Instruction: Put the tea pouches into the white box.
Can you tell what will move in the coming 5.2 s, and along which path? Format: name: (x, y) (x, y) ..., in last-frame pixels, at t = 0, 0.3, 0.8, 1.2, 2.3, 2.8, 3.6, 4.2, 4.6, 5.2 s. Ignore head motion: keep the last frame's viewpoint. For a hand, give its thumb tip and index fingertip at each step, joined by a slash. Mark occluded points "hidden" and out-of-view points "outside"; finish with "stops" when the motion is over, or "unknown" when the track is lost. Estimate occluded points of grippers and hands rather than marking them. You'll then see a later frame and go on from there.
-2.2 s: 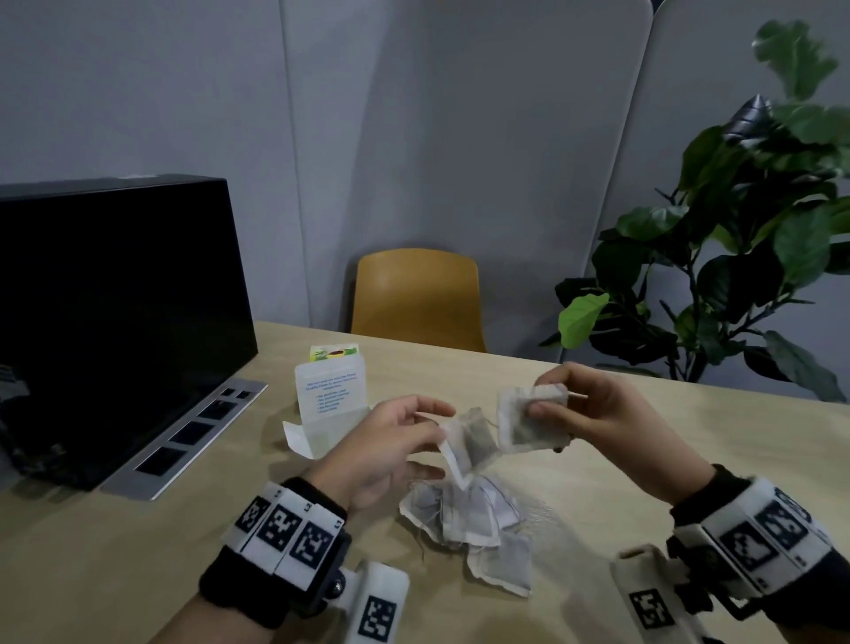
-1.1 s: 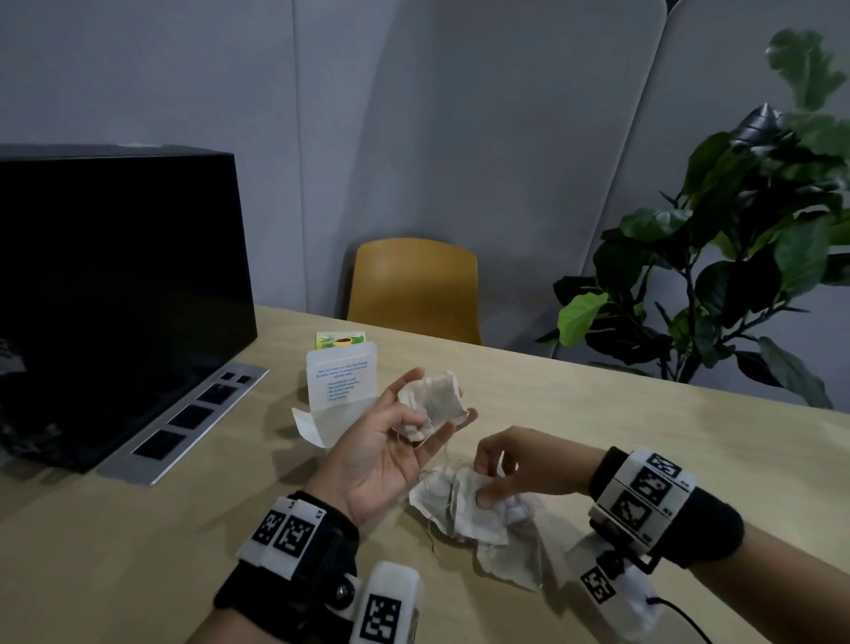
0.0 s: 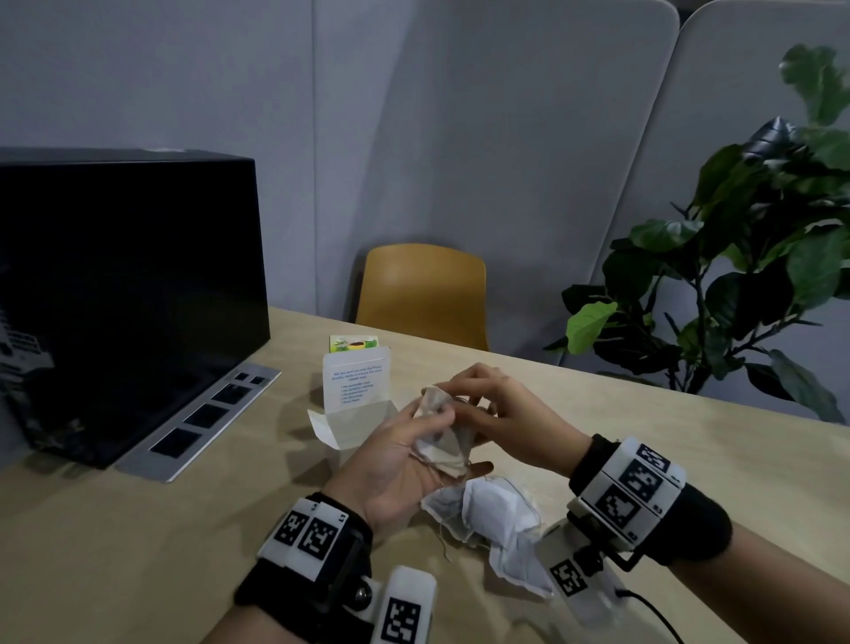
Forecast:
white Lagundi box: (356, 428) (356, 428) (356, 428) (374, 453) (368, 452) (370, 451) (367, 452) (367, 450) (365, 447) (406, 435)
white tea pouch: (442, 432) (431, 400) (365, 376) (368, 413) hidden hidden hidden hidden hidden hidden
left hand: (454, 411)/(472, 390) (436, 388)/(443, 352) (353, 381)/(305, 336) (361, 467)/(335, 348) (350, 458)/(344, 346) (350, 457)/(347, 349) (347, 459)/(345, 347) (348, 456)/(345, 351) (350, 453)/(346, 348) (433, 482)/(421, 478)
right hand: (441, 403)/(424, 385) (437, 378)/(440, 351) (376, 380)/(373, 355) (377, 422)/(363, 406) (391, 428)/(372, 441) (394, 434)/(379, 420) (387, 417)/(360, 416) (395, 415)/(371, 414) (390, 415)/(374, 424) (481, 499)/(493, 481)

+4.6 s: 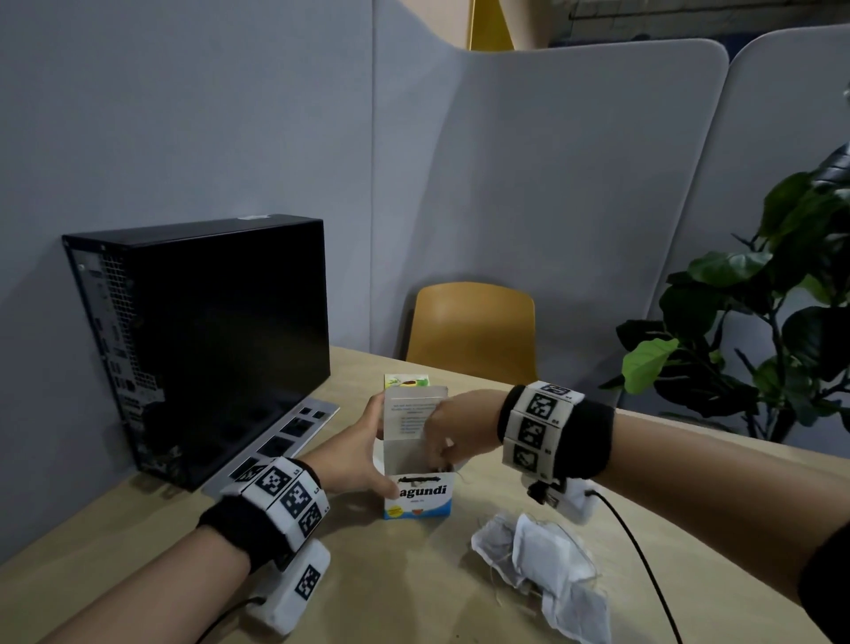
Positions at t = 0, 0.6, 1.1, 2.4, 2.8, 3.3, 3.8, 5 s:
white Lagundi box: (418, 483) (457, 473) (457, 473) (457, 473) (421, 482) (421, 484) (428, 478) (442, 490)
white tea pouch: (545, 552) (542, 554) (625, 500) (474, 416) (438, 429) hidden hidden hidden
white tea pouch: (494, 539) (499, 538) (513, 494) (456, 434) hidden hidden hidden hidden
white tea pouch: hidden hidden (569, 553) (569, 553) (569, 553) (569, 553) (569, 553) (522, 453)
white tea pouch: hidden hidden (531, 552) (531, 552) (531, 552) (531, 552) (531, 552) (503, 466)
left hand: (403, 489)/(400, 387) (483, 523)/(471, 518) (516, 479)/(512, 457) (448, 416)/(434, 385) (408, 507)/(401, 396) (404, 496)/(400, 408) (430, 428)/(419, 379) (502, 427)/(509, 385)
right hand: (441, 453)/(426, 461) (532, 544)/(544, 526) (610, 481)/(609, 460) (490, 432)/(485, 415) (437, 427)/(417, 418) (423, 463)/(384, 466) (499, 405)/(449, 407) (513, 454)/(503, 415)

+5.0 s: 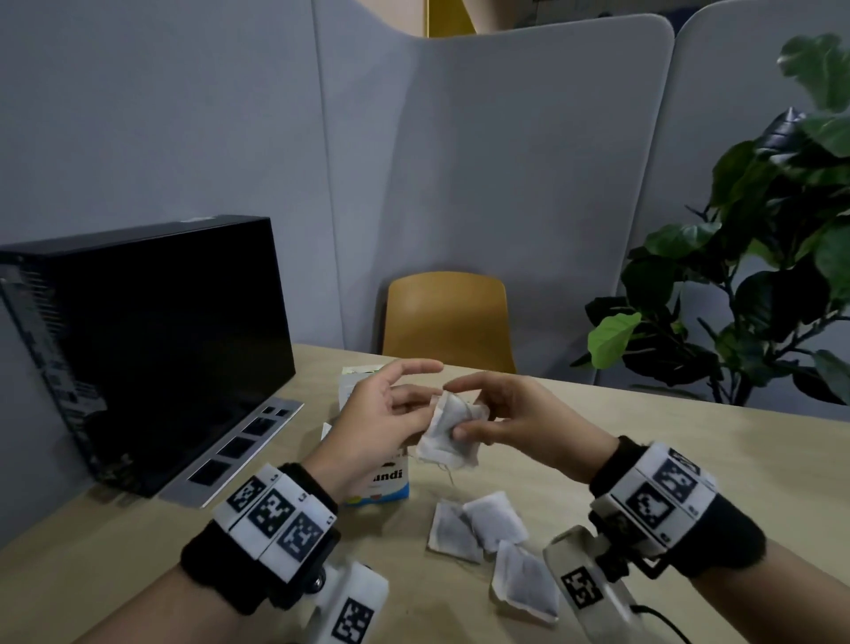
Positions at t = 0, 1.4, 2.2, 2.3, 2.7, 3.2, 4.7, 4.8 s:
white Lagundi box: (380, 473) (368, 470) (357, 450) stops
white tea pouch: (454, 531) (454, 531) (466, 531) (469, 531) (463, 463) (417, 430) (406, 451) (401, 444)
white tea pouch: (495, 519) (495, 519) (509, 514) (519, 495) (494, 457) (420, 411) (409, 440) (402, 435)
left hand: (439, 407)/(444, 366) (359, 483)/(352, 406) (454, 539)/(464, 481) (457, 543)/(470, 479) (458, 441)/(470, 428) (417, 408)/(405, 394) (401, 404)/(421, 409) (405, 423)/(413, 406)
right hand: (448, 433)/(440, 396) (376, 450)/(348, 452) (504, 501)/(507, 491) (517, 476)/(521, 473) (487, 443)/(494, 438) (426, 400)/(432, 383) (408, 409)/(411, 410) (394, 401)/(395, 400)

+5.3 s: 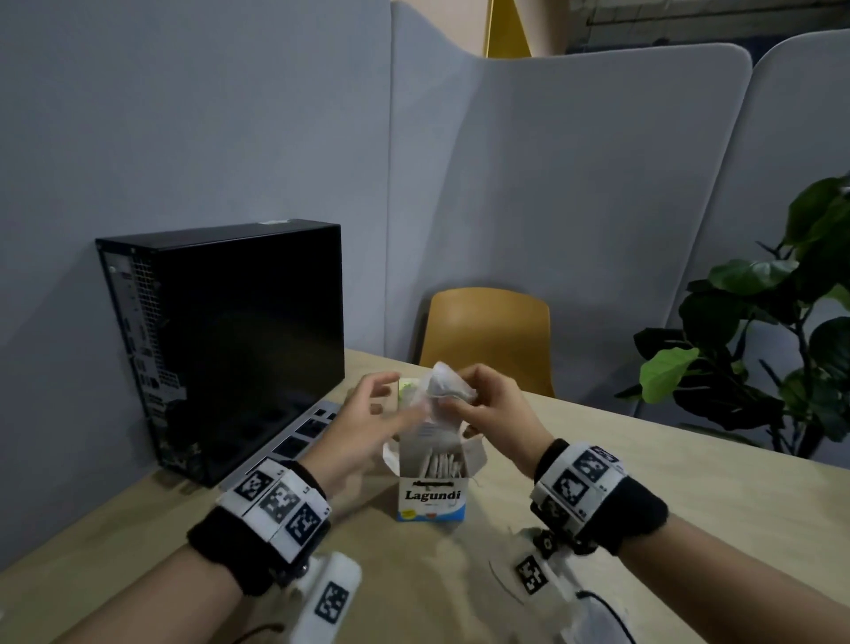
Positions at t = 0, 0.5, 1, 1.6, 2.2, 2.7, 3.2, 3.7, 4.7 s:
white Lagundi box: (433, 481) (432, 485) (430, 483) (430, 486) (431, 487) (430, 482) (430, 486) (435, 482) (485, 519)
white tea pouch: (590, 622) (590, 622) (590, 622) (590, 622) (590, 622) (590, 622) (590, 622) (590, 622) (499, 426)
left hand: (430, 405)/(405, 376) (422, 500)/(419, 399) (416, 498)/(412, 399) (414, 499)/(412, 403) (413, 497)/(411, 401) (413, 498)/(408, 403) (410, 500)/(407, 404) (423, 494)/(402, 395) (461, 520)/(437, 417)
right hand: (439, 400)/(446, 389) (424, 459)/(399, 450) (416, 447)/(393, 446) (425, 469)/(401, 460) (423, 471)/(407, 466) (427, 446)/(408, 435) (426, 466)/(395, 467) (471, 410)/(445, 415) (481, 440)/(481, 429)

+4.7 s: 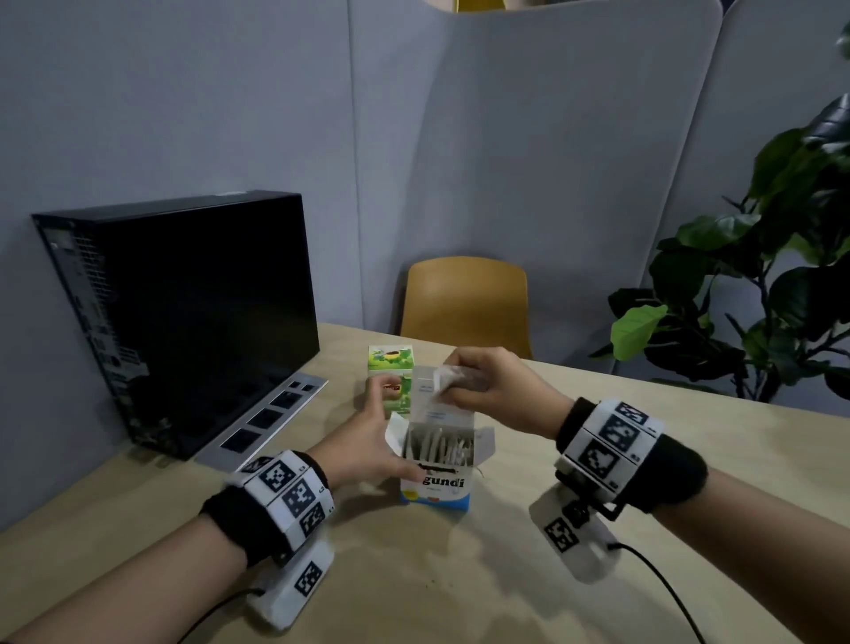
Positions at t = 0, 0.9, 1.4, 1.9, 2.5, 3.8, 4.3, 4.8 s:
white Lagundi box: (440, 466) (440, 465) (448, 471) (460, 469) (461, 473) (455, 460) (467, 475) (472, 460)
white tea pouch: (454, 381) (478, 414) (444, 441) (456, 412) (446, 435) hidden hidden hidden
left hand: (426, 473)/(402, 379) (428, 463)/(410, 434) (426, 454)/(431, 443) (442, 461)/(439, 437) (439, 463)/(433, 454) (447, 424)/(434, 426) (454, 438)/(442, 434) (451, 433)/(459, 427)
right hand: (441, 396)/(440, 386) (472, 412)/(470, 409) (440, 435)/(420, 439) (464, 402)/(434, 375) (447, 427)/(430, 418) (462, 381)/(460, 382) (472, 480)/(484, 445) (501, 438)/(501, 439)

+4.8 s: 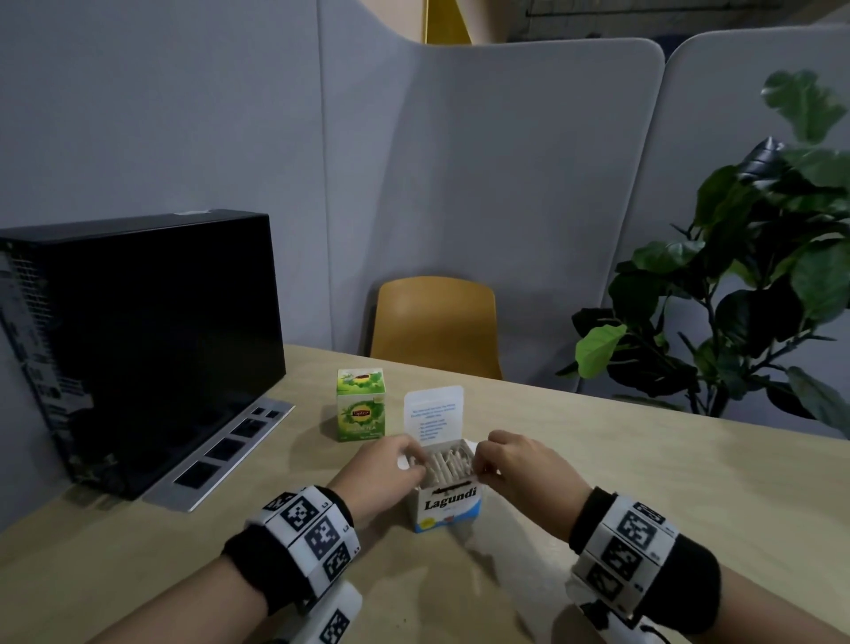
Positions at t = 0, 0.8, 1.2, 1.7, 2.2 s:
left hand: (423, 459)/(432, 453) (413, 437)/(402, 419) (430, 469)/(415, 421) (432, 444)/(438, 427) (430, 470)/(437, 435)
right hand: (473, 464)/(473, 464) (512, 452)/(494, 449) (454, 478)/(461, 422) (458, 442)/(431, 428) (447, 473)/(425, 443)

